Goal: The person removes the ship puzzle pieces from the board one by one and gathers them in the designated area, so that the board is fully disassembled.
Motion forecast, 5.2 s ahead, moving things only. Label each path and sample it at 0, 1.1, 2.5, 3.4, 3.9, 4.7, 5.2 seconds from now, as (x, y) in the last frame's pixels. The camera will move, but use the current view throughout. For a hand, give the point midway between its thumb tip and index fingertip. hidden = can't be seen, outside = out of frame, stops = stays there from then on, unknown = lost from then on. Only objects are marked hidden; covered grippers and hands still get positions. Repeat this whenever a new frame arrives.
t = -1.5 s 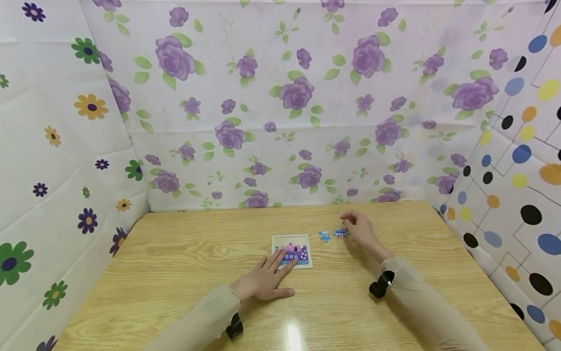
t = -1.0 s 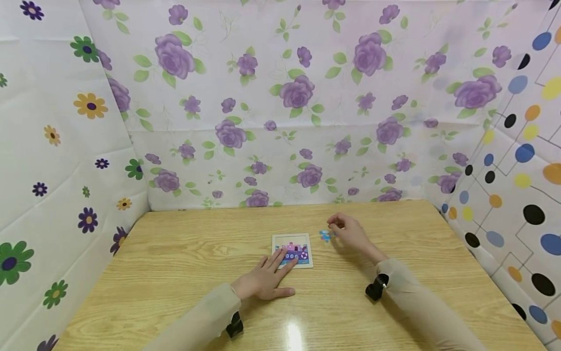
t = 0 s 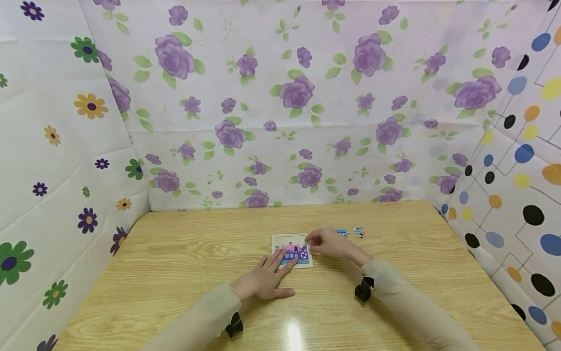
purple puzzle piece with dark patch: (301, 249) (302, 248) (317, 257) (326, 254) stops
right hand: (303, 244) (302, 247) (307, 249) (321, 246) (328, 243) (325, 248) (324, 246)

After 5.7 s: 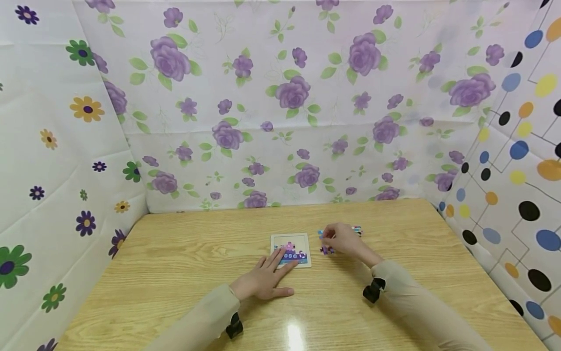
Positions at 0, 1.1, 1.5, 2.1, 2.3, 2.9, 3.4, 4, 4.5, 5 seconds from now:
pink pig puzzle piece: (289, 247) (289, 247) (288, 248) (289, 247) (289, 247) (291, 244) (295, 237) (308, 236) (318, 235) (329, 238)
right hand: (318, 239) (291, 242) (287, 243) (285, 247) (285, 247) (287, 238) (291, 233) (303, 229) (313, 228) (324, 229)

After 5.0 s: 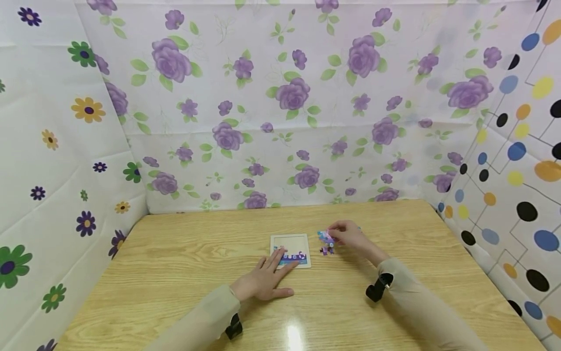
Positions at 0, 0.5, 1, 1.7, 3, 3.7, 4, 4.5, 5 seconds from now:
pink pig puzzle piece: (329, 239) (342, 246) (344, 249) (343, 248) hidden (343, 248) stops
right hand: (324, 230) (337, 237) (340, 241) (339, 240) (298, 244) (295, 248) (294, 250) (285, 246) (278, 249)

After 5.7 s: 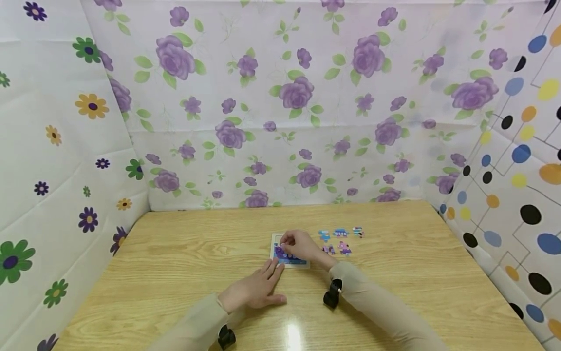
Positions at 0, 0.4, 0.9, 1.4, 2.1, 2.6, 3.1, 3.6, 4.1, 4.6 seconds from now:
purple and light blue puzzle piece: (280, 250) (281, 242) (294, 241) (312, 241) (333, 239) (349, 241) (360, 244) (364, 246) stops
right hand: (278, 244) (281, 239) (292, 238) (310, 237) (330, 231) (344, 233) (356, 237) (360, 240) (358, 236) (342, 235)

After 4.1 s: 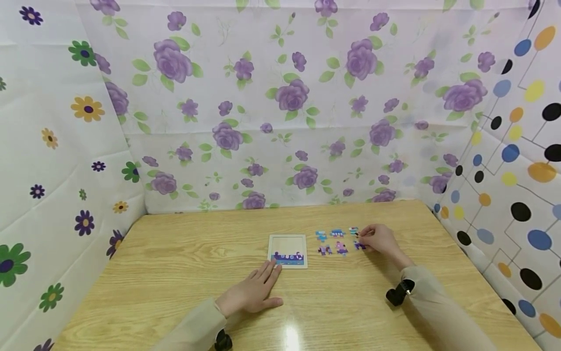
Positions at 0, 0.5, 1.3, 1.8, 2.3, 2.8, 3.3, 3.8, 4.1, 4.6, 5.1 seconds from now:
lifebuoy puzzle piece: (299, 258) (299, 258) (299, 258) (300, 258) (300, 257) (302, 255) (315, 256) (321, 259) (326, 262) (333, 268) (332, 268)
right hand: (354, 236) (338, 235) (301, 252) (294, 257) (295, 256) (298, 251) (311, 252) (316, 253) (320, 255) (328, 260) (328, 261)

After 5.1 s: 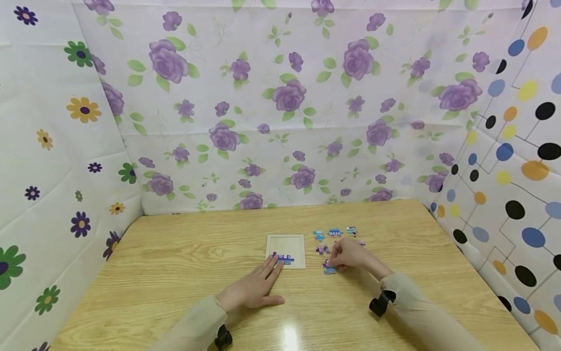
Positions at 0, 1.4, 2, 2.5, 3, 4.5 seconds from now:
right hand: (326, 261) (315, 254) (296, 253) (283, 258) (283, 259) (292, 249)

